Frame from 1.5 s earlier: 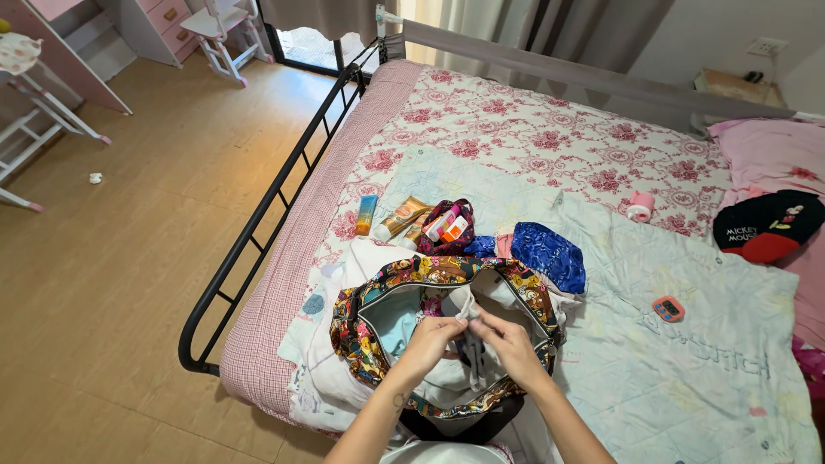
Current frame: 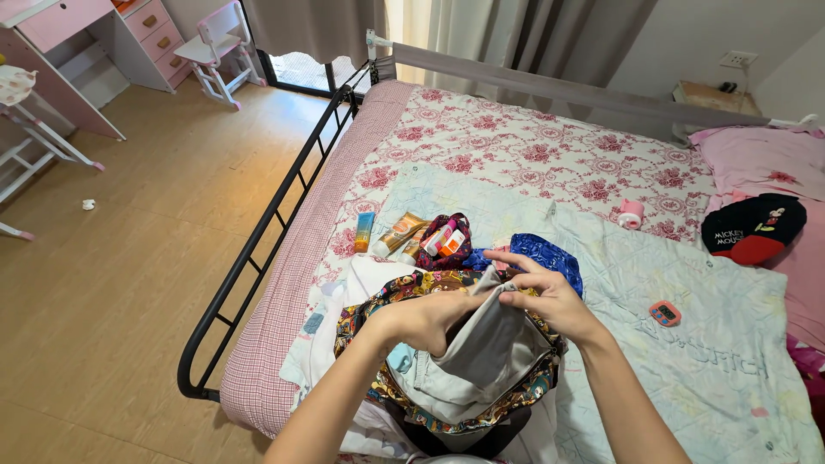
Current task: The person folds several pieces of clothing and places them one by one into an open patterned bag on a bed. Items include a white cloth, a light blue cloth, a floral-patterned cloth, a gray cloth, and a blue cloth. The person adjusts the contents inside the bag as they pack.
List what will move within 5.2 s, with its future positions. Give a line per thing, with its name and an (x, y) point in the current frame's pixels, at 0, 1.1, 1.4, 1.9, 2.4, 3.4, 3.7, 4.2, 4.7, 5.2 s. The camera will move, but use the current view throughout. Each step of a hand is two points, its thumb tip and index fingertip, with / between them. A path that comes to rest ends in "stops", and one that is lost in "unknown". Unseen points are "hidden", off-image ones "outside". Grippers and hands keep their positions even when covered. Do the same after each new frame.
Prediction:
gray cloth: (487, 335) (445, 334) (456, 336) (484, 293) (497, 307) (484, 315) (471, 332) (468, 369) (462, 370) (457, 369)
left hand: (441, 348)/(494, 291) (436, 312)/(435, 316) (457, 324)/(441, 326) (430, 273)/(433, 302) (481, 298)/(447, 260) (472, 331)/(464, 303) (460, 340)/(461, 324) (443, 362)/(421, 340) (438, 380)/(437, 369) (418, 429)/(410, 403)
right hand: (505, 301)/(498, 298) (463, 293)/(474, 266) (447, 310)/(468, 290) (502, 297)/(506, 284) (520, 307)/(524, 299) (517, 332)/(510, 302) (502, 346)/(502, 332) (485, 359)/(485, 335) (493, 354)/(489, 334) (456, 402)/(426, 377)

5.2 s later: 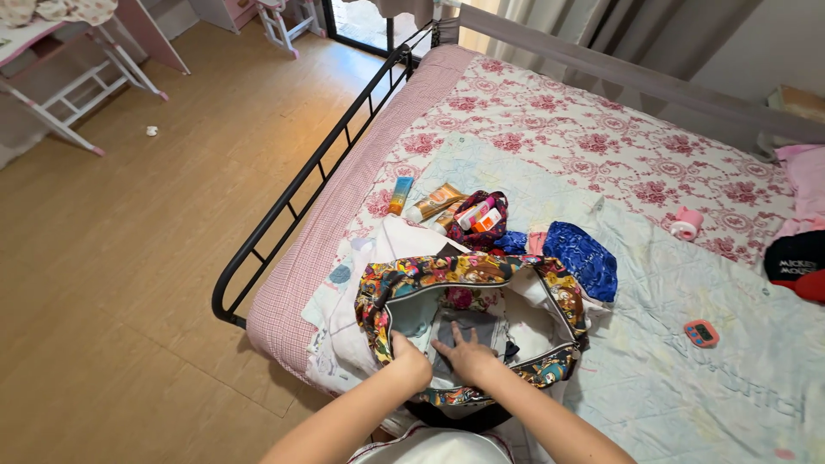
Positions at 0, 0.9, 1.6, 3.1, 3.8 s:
colorful patterned bag: (469, 335) (467, 327) (468, 314) (451, 321) (451, 321)
left hand: (416, 386)/(413, 361) (404, 292)/(411, 269) (390, 286)/(398, 246) (448, 334)/(441, 324) (449, 334)/(445, 313)
right hand: (457, 369)/(432, 340) (433, 330)/(422, 306) (412, 307)/(414, 297) (482, 363)/(494, 310) (480, 360)/(480, 308)

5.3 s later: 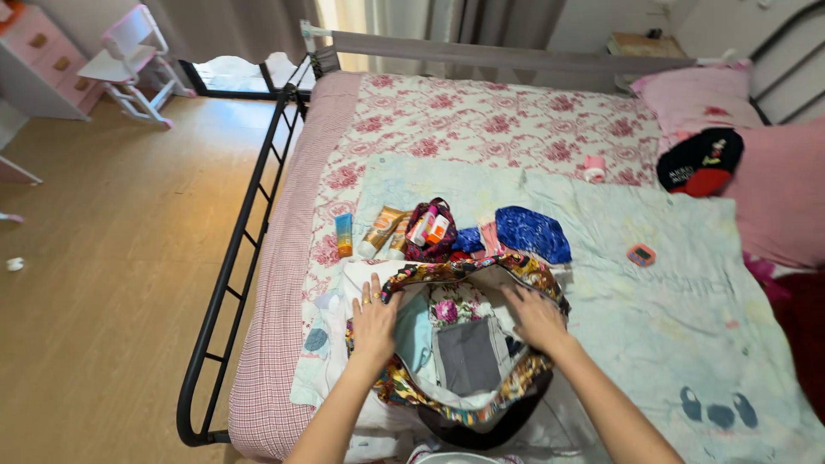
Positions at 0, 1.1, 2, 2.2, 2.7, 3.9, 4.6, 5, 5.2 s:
shiny blue patterned cloth: (532, 233) (532, 233) (552, 213) (549, 217) (550, 218) (511, 269) (500, 275) (495, 264) (487, 274)
colorful patterned bag: (458, 344) (460, 345) (492, 301) (487, 291) (483, 283) (470, 341) stops
left hand: (380, 330)/(399, 290) (460, 345)/(464, 303) (542, 230)/(540, 223) (536, 228)/(534, 221) (521, 235)/(520, 228) (483, 230)/(502, 227) (489, 300)/(484, 257) (484, 280)/(484, 252) (432, 255)/(479, 244)
right hand: (517, 329)/(505, 285) (525, 327)/(519, 289) (544, 232)/(538, 223) (533, 239)/(528, 227) (526, 238)/(517, 220) (566, 306)/(552, 281) (527, 274)/(526, 236) (518, 312)/(495, 262) (500, 325)/(489, 278)

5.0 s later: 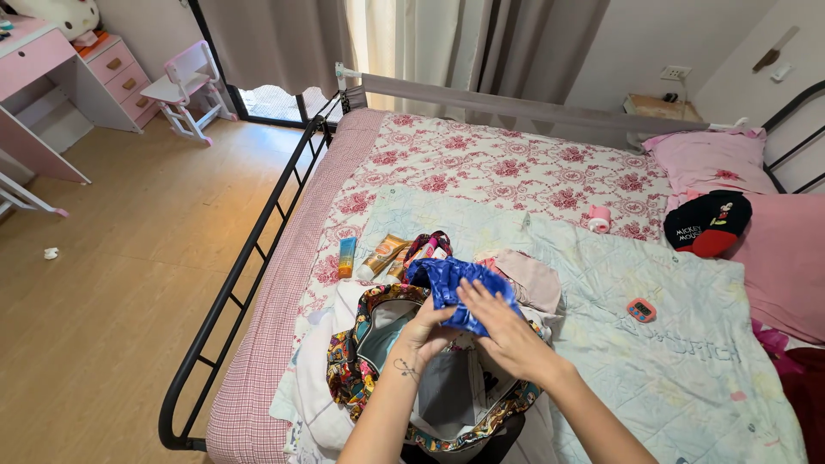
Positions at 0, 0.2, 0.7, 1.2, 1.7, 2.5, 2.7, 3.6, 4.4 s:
shiny blue patterned cloth: (464, 291) (454, 300) (443, 328) (453, 323) (470, 357) (472, 354) stops
left hand: (451, 306)/(458, 280) (404, 276)/(452, 271) (431, 282)/(452, 276) (438, 313)/(418, 247) (456, 324)/(455, 304) (464, 324)/(453, 313) (456, 295)/(448, 287) (466, 309)/(467, 272) (483, 328)/(477, 310)
right hand: (480, 341)/(460, 288) (455, 349)/(452, 303) (462, 393)/(431, 361) (490, 358)/(477, 342) (477, 316)/(479, 303) (483, 321)/(479, 299) (477, 320)/(473, 302) (482, 302)/(483, 288) (495, 310)/(494, 282)

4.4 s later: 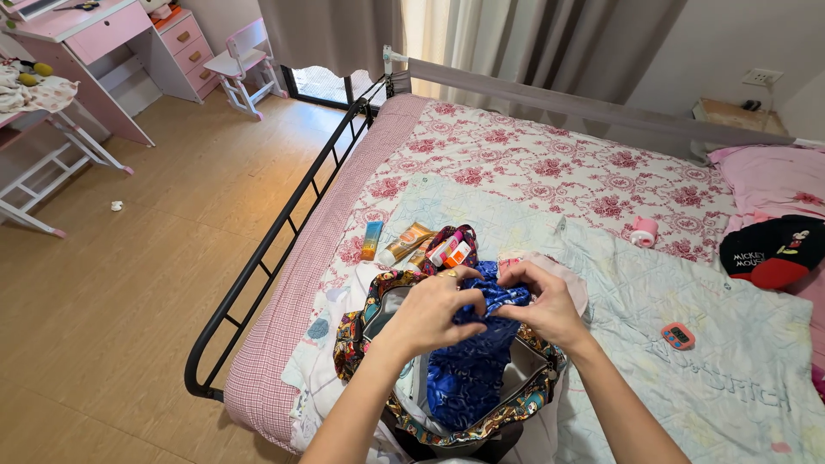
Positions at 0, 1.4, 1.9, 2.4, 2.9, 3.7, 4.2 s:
shiny blue patterned cloth: (470, 352) (447, 277) (467, 292) (459, 335) (457, 360) (511, 346) (512, 351)
colorful patterned bag: (447, 365) (447, 365) (447, 365) (447, 365) (437, 358) (442, 344) (452, 348)
left hand: (478, 330)/(474, 311) (413, 262)/(448, 254) (421, 290)/(443, 278) (448, 322)/(449, 316) (450, 348)/(448, 342) (489, 337)/(486, 318) (523, 383)/(533, 345)
right hand: (498, 313)/(500, 285) (503, 364)/(484, 340) (496, 301)/(496, 283) (470, 340)/(483, 299) (522, 316)/(531, 296) (540, 310)/(539, 303) (544, 316)/(544, 305)

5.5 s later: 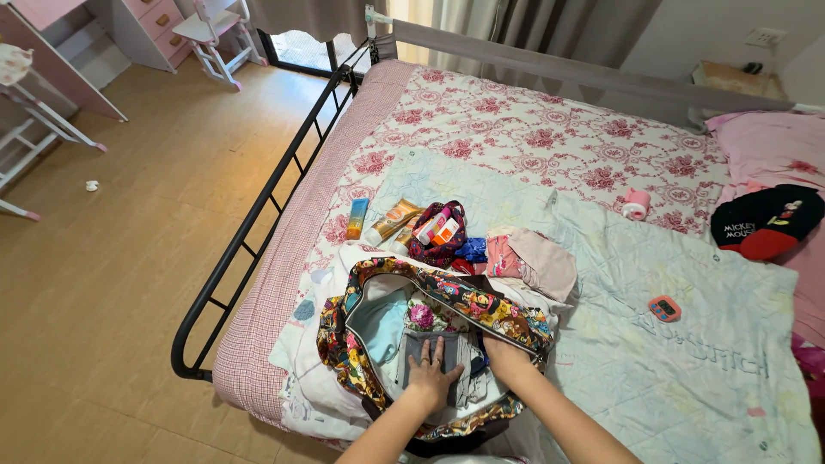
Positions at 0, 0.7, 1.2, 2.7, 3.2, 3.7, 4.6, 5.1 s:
left hand: (440, 393)/(463, 365) (387, 354)/(377, 323) (430, 339)/(422, 290) (357, 273)/(354, 277) (398, 304)/(398, 258) (392, 301)/(400, 269) (406, 298)/(417, 281) (335, 340)/(334, 332)
right hand: (493, 351)/(482, 314) (481, 330)/(495, 306) (503, 381)/(480, 347) (523, 284)/(524, 298) (485, 315)/(491, 272) (513, 300)/(512, 278) (456, 349)/(453, 322) (518, 353)/(549, 353)

